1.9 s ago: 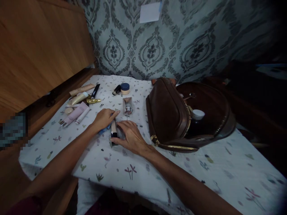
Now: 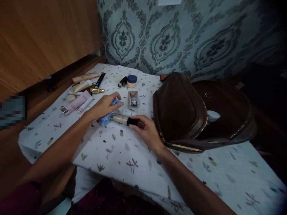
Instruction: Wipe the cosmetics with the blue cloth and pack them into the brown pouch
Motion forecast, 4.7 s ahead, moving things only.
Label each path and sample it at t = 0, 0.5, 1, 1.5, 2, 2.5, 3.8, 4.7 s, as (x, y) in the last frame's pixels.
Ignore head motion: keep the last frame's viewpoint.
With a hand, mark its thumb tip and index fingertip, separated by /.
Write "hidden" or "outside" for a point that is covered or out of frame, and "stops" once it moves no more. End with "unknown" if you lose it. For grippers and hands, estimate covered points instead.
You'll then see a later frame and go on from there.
blue cloth: (109, 113) (129, 119) (110, 118) (120, 113) (111, 122) (106, 125) (134, 112) (126, 116)
foundation bottle with black cap: (124, 120) (130, 123) (125, 122) (127, 121) (123, 123) (120, 127) (137, 127) (137, 125)
left hand: (123, 103)/(121, 101) (131, 120)/(128, 120) (114, 117)/(118, 111) (125, 113)/(125, 110) (115, 120)/(116, 118) (111, 123)/(114, 121) (141, 113)/(140, 104) (134, 105)/(136, 101)
right hand: (130, 125)/(129, 119) (129, 128)/(131, 115) (130, 128)/(129, 122) (128, 127)/(129, 119) (127, 129)/(127, 122) (125, 130)/(126, 124) (141, 115)/(134, 115) (134, 118)/(133, 119)

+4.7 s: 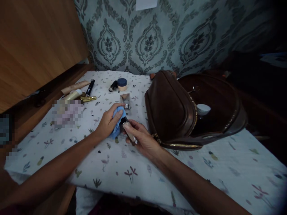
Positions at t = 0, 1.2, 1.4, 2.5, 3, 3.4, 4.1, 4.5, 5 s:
blue cloth: (117, 122) (117, 128) (116, 127) (120, 128) (130, 129) (128, 135) (109, 150) (119, 169) (197, 184)
foundation bottle with black cap: (129, 130) (132, 130) (131, 130) (132, 131) (135, 123) (139, 120) (138, 127) (171, 158) outside
left hand: (123, 110)/(126, 105) (126, 114)/(126, 113) (123, 112)/(124, 112) (125, 114)/(127, 109) (131, 124)/(135, 111) (141, 137)/(135, 118) (123, 125)/(133, 129) (142, 134)/(153, 146) (241, 159)/(204, 131)
right hand: (123, 124)/(124, 124) (128, 121)/(124, 127) (128, 122)/(124, 128) (129, 120)/(124, 126) (135, 113)/(132, 115) (138, 115)/(144, 106) (146, 124)/(150, 105) (182, 179)/(175, 137) unknown

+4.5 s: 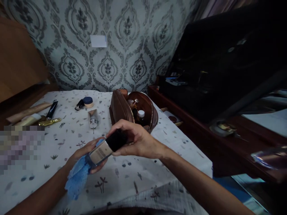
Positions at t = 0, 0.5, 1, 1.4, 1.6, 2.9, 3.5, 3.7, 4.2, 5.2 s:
blue cloth: (79, 174) (136, 162) (136, 155) (138, 153) (138, 154) (134, 113) (141, 113) (142, 114) (144, 112) (144, 111)
foundation bottle with black cap: (107, 148) (156, 106) (147, 113) (147, 117) (147, 119) (148, 118) (148, 117) (151, 118) (154, 117) (151, 118)
left hand: (98, 140)/(108, 147) (147, 137)/(140, 128) (143, 149)/(144, 135) (143, 149)/(144, 135) (143, 150)/(143, 135) (144, 113)/(143, 113) (146, 120)/(142, 115) (148, 120)/(142, 116) (154, 119)/(153, 115) (150, 114)/(148, 113)
right hand: (112, 157)/(109, 135) (158, 112)/(159, 100) (146, 118)/(141, 112) (147, 121)/(141, 117) (148, 122)/(139, 116) (149, 121)/(143, 117) (149, 123)/(147, 113) (153, 124)/(147, 113) (154, 122)/(146, 108) (146, 120)/(148, 111)

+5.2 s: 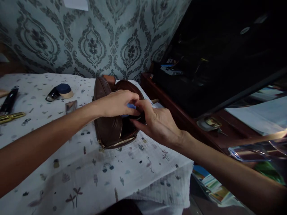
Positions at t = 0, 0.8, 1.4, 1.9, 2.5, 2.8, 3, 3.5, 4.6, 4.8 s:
blue cloth: (131, 107) (132, 107) (119, 109) (125, 110) (126, 112) (127, 112) (122, 110) (126, 111) (125, 113) (123, 111)
left hand: (138, 112)/(135, 109) (130, 106)/(129, 106) (135, 112)/(135, 106) (139, 115)/(138, 111) (141, 111)/(126, 111) (140, 110)/(130, 113) (134, 108)/(131, 111) (132, 105)/(133, 108) stops
right hand: (133, 118)/(136, 108) (133, 121)/(134, 113) (135, 120)/(134, 110) (140, 121)/(130, 98) (140, 120)/(135, 117) (140, 118)/(137, 114) (137, 116)/(131, 106) (135, 118)/(132, 110) (136, 117)/(135, 110) (136, 117)/(135, 112)

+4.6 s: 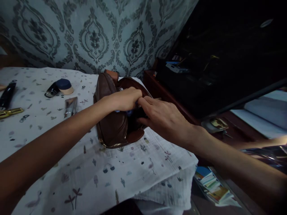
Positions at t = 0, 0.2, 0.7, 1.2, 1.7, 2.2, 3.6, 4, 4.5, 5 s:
blue cloth: (127, 112) (125, 109) (91, 123) (94, 139) (93, 138) (94, 139) (93, 140) (94, 137) (94, 135) (92, 139)
left hand: (134, 105)/(137, 108) (134, 105)/(137, 106) (102, 110)/(106, 111) (101, 128)/(105, 115) (99, 126)/(101, 115) (100, 127)/(101, 115) (97, 127)/(101, 115) (97, 127)/(100, 117) (97, 127)/(98, 115) (97, 127)/(97, 116)
right hand: (139, 117)/(138, 109) (139, 117)/(138, 111) (134, 113)/(136, 110) (137, 109)/(128, 106) (130, 118)/(127, 121) unknown

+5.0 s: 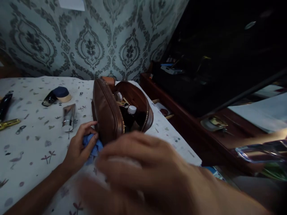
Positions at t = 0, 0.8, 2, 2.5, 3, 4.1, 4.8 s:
blue cloth: (92, 147) (93, 150) (93, 149) (92, 149) (85, 153) (21, 135) (27, 132)
slim black cosmetic tube: (5, 106) (5, 106) (5, 106) (5, 106) (5, 106) outside (32, 109)
left hand: (96, 134)/(97, 123) (96, 134)/(96, 123) (97, 133)/(96, 122) (96, 133)/(96, 122) (90, 134)/(92, 126) (7, 118)/(11, 112) (18, 115)/(19, 113)
right hand: (118, 182)/(107, 170) (128, 104)/(126, 107) (124, 95)/(123, 94) (125, 97)/(124, 95) (122, 110)/(111, 100) (55, 162)/(52, 165) (57, 165)/(53, 169)

